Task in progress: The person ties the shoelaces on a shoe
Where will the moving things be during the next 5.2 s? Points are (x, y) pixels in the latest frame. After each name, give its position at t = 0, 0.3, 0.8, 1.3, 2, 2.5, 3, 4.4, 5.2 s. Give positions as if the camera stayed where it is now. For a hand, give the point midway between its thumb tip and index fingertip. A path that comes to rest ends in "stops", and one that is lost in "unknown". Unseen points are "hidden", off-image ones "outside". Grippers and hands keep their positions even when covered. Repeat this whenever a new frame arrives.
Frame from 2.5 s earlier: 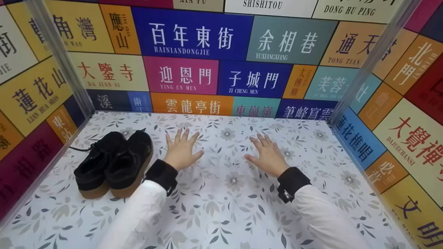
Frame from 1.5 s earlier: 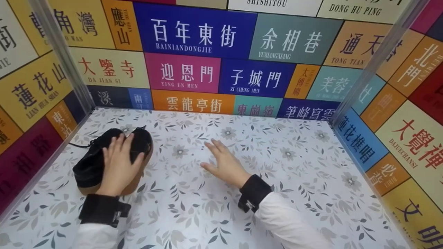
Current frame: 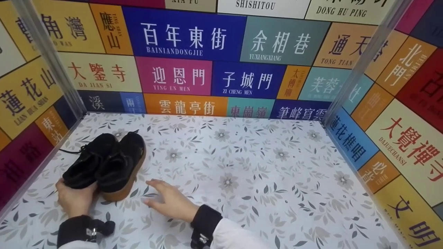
black shoe with brown sole: (90, 163) (90, 162) (89, 161) (79, 151) (112, 133) (159, 137) (189, 143) (219, 187) (219, 192)
black shoelace: (82, 150) (82, 148) (84, 145) (76, 136) (117, 113) (165, 114) (191, 126) (206, 171) (204, 173)
left hand: (84, 175) (84, 174) (83, 170) (74, 163) (107, 144) (151, 148) (181, 156) (221, 205) (221, 210)
right hand: (150, 186) (152, 184) (155, 181) (152, 183) (154, 167) (184, 139) (204, 139) (232, 184) (232, 186)

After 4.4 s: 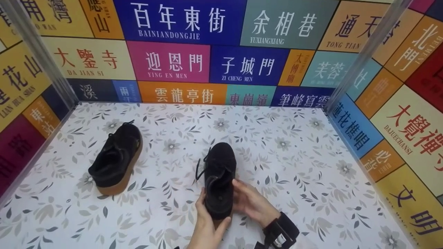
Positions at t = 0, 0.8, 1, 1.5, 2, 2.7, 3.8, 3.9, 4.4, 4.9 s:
black shoe with brown sole: (220, 180) (219, 185) (221, 185) (222, 186) stops
black shoelace: (206, 164) (204, 166) (205, 166) (206, 166) (206, 167) (215, 171) (224, 165) (225, 163) (228, 163) (233, 167)
left hand: (222, 199) (222, 203) (223, 202) (223, 205) (223, 203) (222, 178) (226, 158) (225, 157) (216, 153) (210, 158)
right hand: (233, 177) (233, 178) (237, 178) (238, 189) (240, 190) (230, 167) (234, 156) (236, 155) (251, 153) (263, 156)

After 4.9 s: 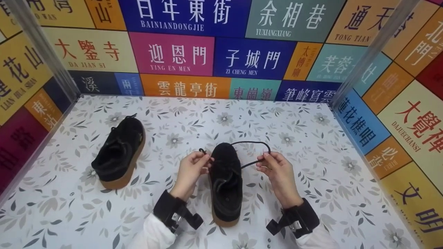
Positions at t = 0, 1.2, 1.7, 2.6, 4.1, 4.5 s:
black shoelace: (237, 163) (236, 165) (234, 163) (219, 145) (227, 144) (228, 146)
left hand: (214, 153) (219, 155) (220, 148) (219, 145) (235, 140) (235, 141)
right hand: (268, 152) (262, 151) (253, 143) (224, 142) (232, 152) (230, 153)

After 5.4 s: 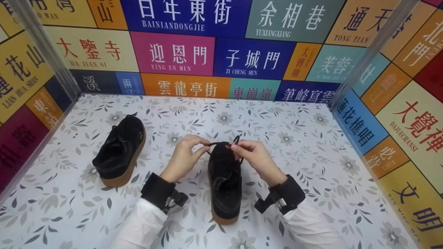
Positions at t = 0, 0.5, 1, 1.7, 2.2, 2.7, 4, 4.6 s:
black shoelace: (224, 145) (223, 149) (219, 152) (219, 157) (226, 160) (230, 162) (230, 161) (230, 157)
left hand: (215, 143) (209, 146) (199, 151) (207, 157) (219, 162) (227, 169) (229, 166) (228, 159)

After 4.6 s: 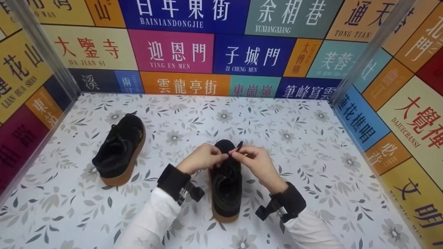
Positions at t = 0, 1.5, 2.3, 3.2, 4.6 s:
black shoelace: (230, 155) (225, 155) (218, 159) (215, 163) (216, 167)
left hand: (228, 157) (221, 153) (195, 149) (175, 149) (167, 156)
right hand: (236, 151) (238, 149) (247, 149) (251, 161) (263, 169)

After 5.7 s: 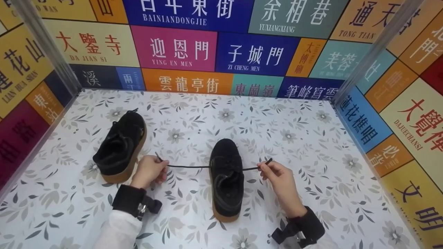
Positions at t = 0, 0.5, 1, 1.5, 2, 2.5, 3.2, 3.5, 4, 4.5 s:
black shoelace: (218, 167) (219, 167) (224, 167) (226, 168) (226, 168) (228, 167) (234, 164) (235, 163) (237, 159) (235, 155)
left hand: (172, 161) (176, 163) (214, 162) (219, 163) (217, 161) (216, 157) (226, 155) (230, 155) (233, 154) (234, 154)
right hand: (264, 163) (260, 160) (258, 158) (258, 158) (258, 156) (257, 155) (255, 152) (253, 150) (249, 147) (241, 144)

